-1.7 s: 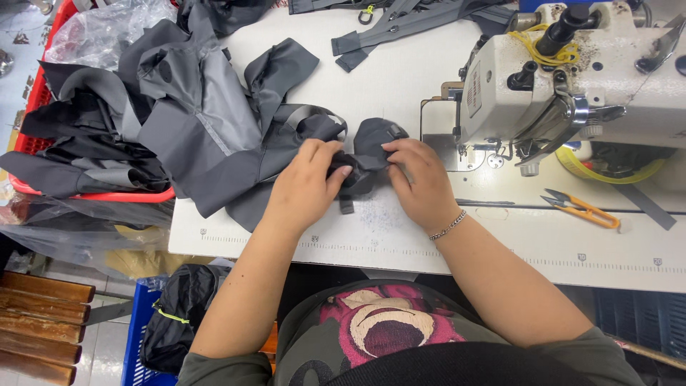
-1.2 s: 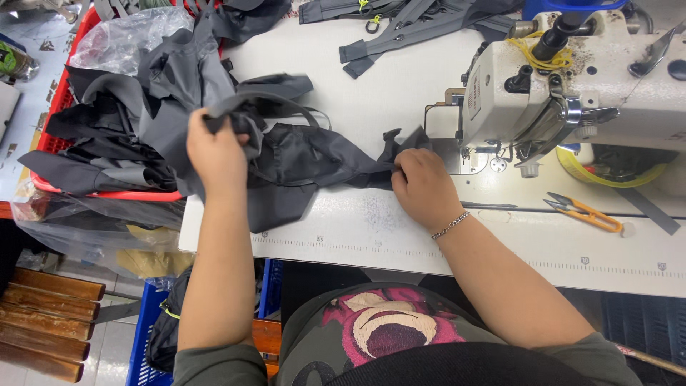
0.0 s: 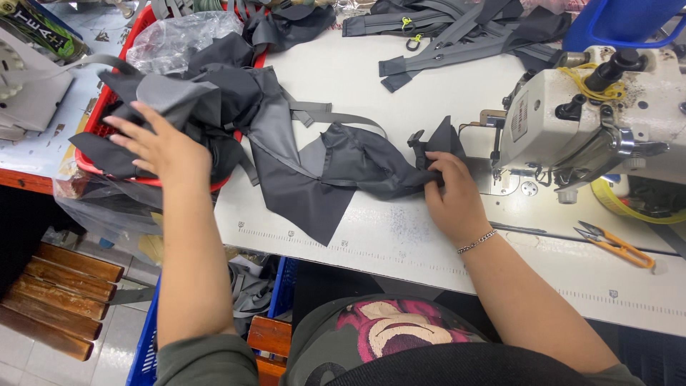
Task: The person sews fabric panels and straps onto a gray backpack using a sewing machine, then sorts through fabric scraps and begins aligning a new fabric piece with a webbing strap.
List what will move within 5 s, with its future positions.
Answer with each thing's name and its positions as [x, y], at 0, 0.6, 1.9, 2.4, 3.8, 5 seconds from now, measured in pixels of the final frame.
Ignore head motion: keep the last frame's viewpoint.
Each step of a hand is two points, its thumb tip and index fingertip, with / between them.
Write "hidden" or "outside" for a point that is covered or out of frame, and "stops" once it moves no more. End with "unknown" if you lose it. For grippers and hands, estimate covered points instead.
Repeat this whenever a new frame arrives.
gray fabric backpack panel with straps: [327, 166] [347, 157] [359, 195] [360, 195] [366, 212] [329, 192]
gray fabric backpack panel with straps: [182, 107] [201, 162] stops
left hand: [182, 146]/[140, 100] [327, 146]/[326, 147] [487, 211]/[476, 212] [475, 211]/[480, 201] [384, 72]/[378, 68] [441, 134]/[440, 112]
right hand: [433, 178]/[431, 172] [431, 183]/[431, 182] [487, 255]/[487, 251] [487, 232]/[496, 215] [479, 231]/[479, 211] [478, 232]/[479, 211]

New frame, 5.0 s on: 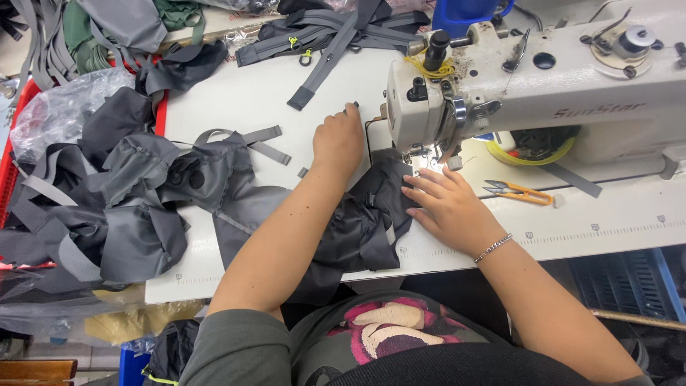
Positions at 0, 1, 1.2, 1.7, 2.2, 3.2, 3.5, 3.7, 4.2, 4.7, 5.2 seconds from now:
gray fabric backpack panel with straps: [257, 214] [257, 218] [266, 215] [274, 205] [273, 204] [273, 205] [271, 207] [273, 205] [270, 206] [269, 209] [265, 215]
gray zipper strip with black ends: hidden [422, 270] [421, 233] [407, 211] [408, 209] [408, 208] [407, 210] [409, 210] [409, 210] [409, 214] [407, 217]
left hand: [352, 131]/[346, 111] [392, 236]/[402, 204] [402, 178]/[411, 167] [393, 188]/[398, 181] [394, 185]/[402, 177] [392, 177]/[404, 170] stops
right hand: [406, 212]/[402, 192] [411, 209]/[407, 196] [413, 207]/[409, 196] [413, 203]/[408, 191] [413, 203]/[409, 195] [416, 196]/[411, 189] [416, 195]/[411, 187] [414, 195]/[412, 189] [416, 192]/[415, 187] [416, 192]/[414, 186] [440, 161]/[436, 166]

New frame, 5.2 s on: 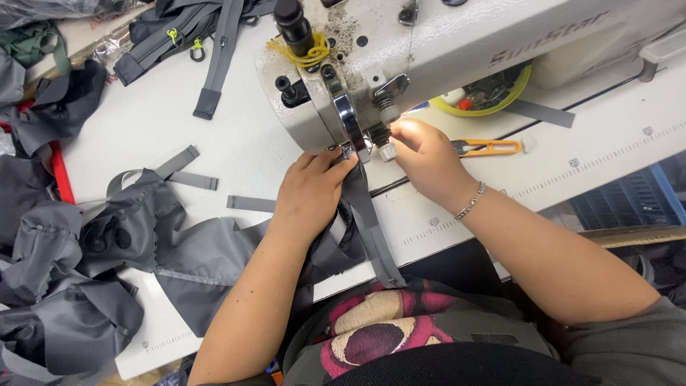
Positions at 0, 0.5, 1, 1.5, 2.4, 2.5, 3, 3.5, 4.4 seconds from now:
gray fabric backpack panel with straps: [209, 263] [208, 258] [207, 257] [207, 262] [208, 277] [208, 274] [232, 273] [234, 270] [238, 257]
gray zipper strip with black ends: [364, 220] [364, 219] [363, 220] [367, 222] [341, 234] [346, 243] [366, 243] [374, 235] [380, 219]
left hand: [341, 172]/[354, 158] [340, 174]/[353, 159] [343, 179]/[356, 164] [339, 176]/[354, 157] [327, 199]/[348, 183] [334, 202]/[354, 187] [346, 201]/[360, 187] [354, 203]/[365, 188] [359, 177]/[359, 174]
right hand: [385, 141]/[383, 146] [393, 122]/[393, 140] [397, 120]/[396, 154] [373, 191]/[378, 187] [356, 259]/[339, 246] [359, 259]/[346, 253] [382, 259]/[369, 258] [388, 261]/[372, 264] [392, 233]/[378, 235]

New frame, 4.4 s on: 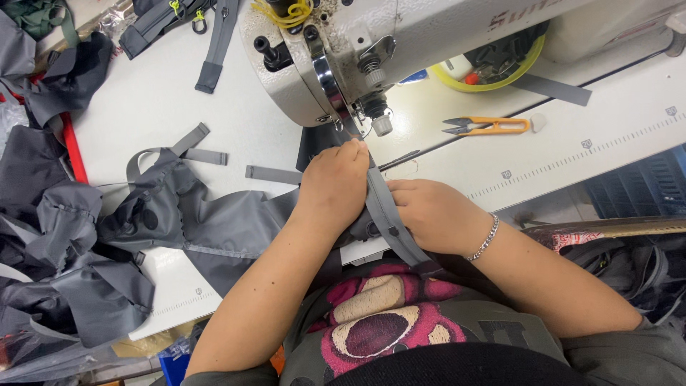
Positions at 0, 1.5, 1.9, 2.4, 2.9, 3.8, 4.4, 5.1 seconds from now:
gray zipper strip with black ends: [377, 198] [366, 203] [370, 204] [371, 202] [366, 195] [362, 190] stops
left hand: [357, 155]/[358, 152] [348, 175]/[362, 162] [355, 176]/[367, 161] [359, 175]/[370, 160] [352, 163]/[363, 149] [346, 154]/[360, 145] stops
right hand: [388, 211]/[373, 214] [384, 229]/[385, 226] [383, 229]/[387, 227] [384, 227]/[388, 228] [379, 214]/[375, 213] [377, 206]/[371, 203] stops

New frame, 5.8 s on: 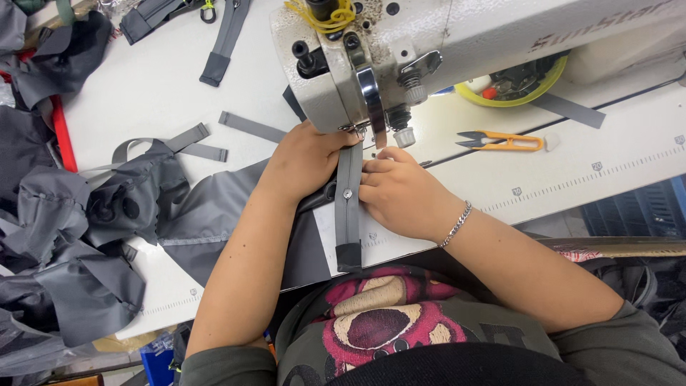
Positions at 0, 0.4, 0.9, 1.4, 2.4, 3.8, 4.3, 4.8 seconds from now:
gray fabric backpack panel with straps: [220, 214] [198, 239] [153, 291] [121, 310] [75, 316] outside outside outside
gray fabric backpack panel with straps: [66, 273] [66, 273] [66, 273] [66, 273] [66, 273] [66, 273] [66, 273] [116, 221]
gray zipper strip with black ends: [348, 180] [346, 172] [335, 195] [325, 210] [274, 222] [222, 296] hidden hidden
left hand: [343, 141]/[356, 140] [337, 132]/[353, 126] [316, 174]/[334, 167] [303, 182]/[319, 172] [267, 180]/[278, 142] [188, 345]/[200, 303] [108, 366]/[65, 353] [264, 269]/[275, 255]
right hand: [362, 197]/[360, 196] [356, 198]/[357, 190] [358, 211]/[341, 206] [335, 198]/[319, 180] [275, 237]/[264, 225] [297, 277]/[266, 260] [283, 273]/[260, 260] [295, 269]/[257, 243]

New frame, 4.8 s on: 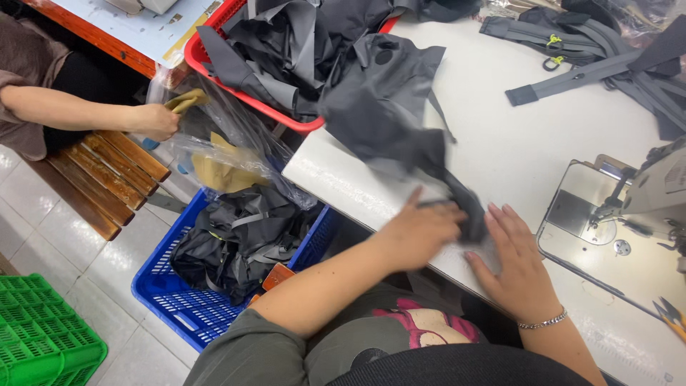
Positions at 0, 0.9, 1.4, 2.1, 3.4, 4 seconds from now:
gray fabric backpack panel with straps: [391, 113] [494, 159] [504, 171] [476, 196] [467, 214] [454, 210]
gray zipper strip with black ends: [584, 75] [584, 75] [584, 75] [584, 75] [658, 96] [488, 235]
left hand: [437, 235]/[445, 234] [493, 209]/[489, 197] [479, 216]/[480, 241] [545, 316]/[574, 307] [569, 128]/[571, 125] [515, 170]/[524, 149]
right hand: [470, 258]/[482, 218] [676, 315]/[668, 303] [671, 321]/outside [615, 269]/[627, 266] [523, 246]/[539, 229] [521, 252]/[541, 222]

